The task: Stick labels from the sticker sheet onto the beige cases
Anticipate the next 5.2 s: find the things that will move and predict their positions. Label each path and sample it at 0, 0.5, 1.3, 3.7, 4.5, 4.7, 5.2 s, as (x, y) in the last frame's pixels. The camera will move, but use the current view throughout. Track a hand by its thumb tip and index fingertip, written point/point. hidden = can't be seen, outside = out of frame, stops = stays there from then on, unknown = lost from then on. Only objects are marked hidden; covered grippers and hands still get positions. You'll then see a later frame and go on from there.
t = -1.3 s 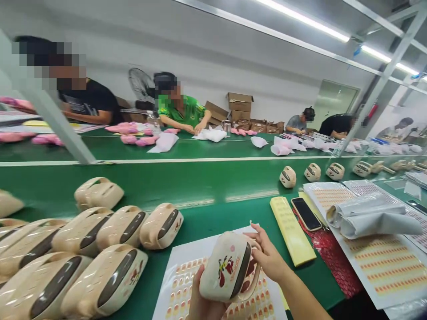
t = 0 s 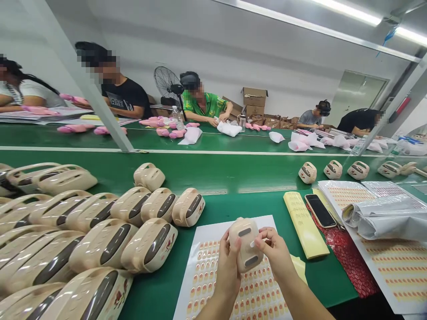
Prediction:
beige case with handle: (245, 244) (245, 245) (236, 206) (208, 202) stops
beige case with handle: (149, 176) (149, 176) (149, 176) (237, 250) (247, 250) (250, 246) (248, 243)
left hand: (239, 234)/(234, 228) (236, 235)/(232, 228) (197, 188)/(193, 182) (215, 249)/(234, 237) (239, 241)/(241, 231) (243, 238)/(243, 229) (242, 237)/(237, 229)
right hand: (252, 239)/(255, 245) (253, 239)/(255, 245) (237, 193)/(231, 180) (304, 222)/(305, 226) (300, 218)/(305, 224) (288, 222)/(290, 225) (257, 238)/(262, 243)

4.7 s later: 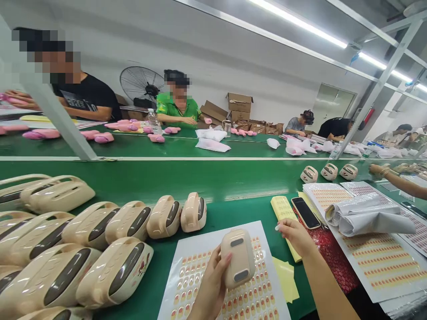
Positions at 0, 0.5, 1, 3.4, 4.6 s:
beige case with handle: (238, 257) (237, 253) (233, 253) (208, 210) (208, 210)
beige case with handle: (59, 193) (59, 193) (59, 193) (185, 197) (231, 268)
left hand: (230, 249)/(230, 239) (229, 247)/(223, 239) (218, 246)/(226, 239) (208, 223)/(216, 231) (213, 267)/(221, 252)
right hand: (276, 226)/(278, 230) (245, 247)/(250, 252) (255, 237)/(254, 230) (220, 209)/(234, 189) (294, 214)/(294, 215)

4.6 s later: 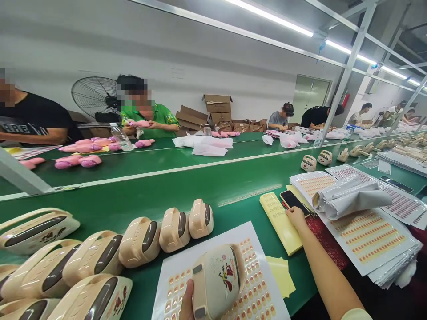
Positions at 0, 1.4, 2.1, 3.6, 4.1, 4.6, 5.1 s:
beige case with handle: (219, 280) (214, 261) (227, 227) (222, 211) stops
beige case with handle: (38, 231) (38, 231) (38, 231) (176, 230) (228, 283) (222, 276) (223, 278)
left hand: (201, 282)/(210, 264) (201, 257)/(203, 249) (174, 287)/(173, 244) (186, 251)/(163, 260) (218, 256)/(224, 250) (204, 277)/(218, 258) (200, 266)/(218, 259)
right hand: (285, 208)/(285, 208) (241, 235)/(239, 236) (237, 205)/(231, 201) (209, 228)/(204, 196) (231, 257)/(226, 225) (269, 215)/(271, 217) (281, 207)/(281, 209)

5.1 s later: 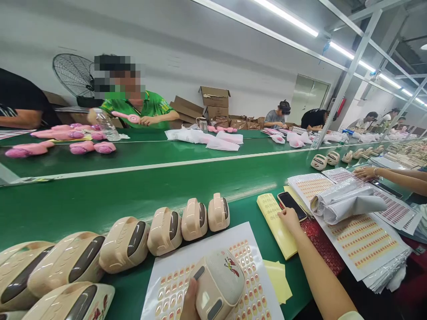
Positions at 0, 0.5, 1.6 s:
beige case with handle: (217, 284) (223, 267) (227, 277)
left hand: (193, 272)/(212, 262) (212, 255)/(208, 244) (206, 261)/(229, 251)
right hand: (278, 209)/(278, 211) (237, 250)/(245, 254) (241, 253)/(239, 238)

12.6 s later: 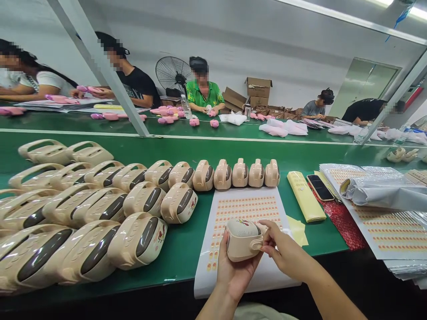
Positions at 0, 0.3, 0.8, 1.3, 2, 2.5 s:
beige case with handle: (244, 239) (246, 241) (247, 242) (245, 243) (238, 245) (219, 244)
left hand: (233, 231)/(245, 227) (235, 232)/(248, 229) (238, 229)/(250, 227) (236, 233)/(247, 229) (226, 237)/(239, 225) (196, 248)/(215, 229)
right hand: (263, 249)/(255, 226) (261, 249)/(255, 229) (262, 248)/(257, 232) (258, 247)/(255, 233) (251, 239)/(248, 224) (261, 260)/(253, 259)

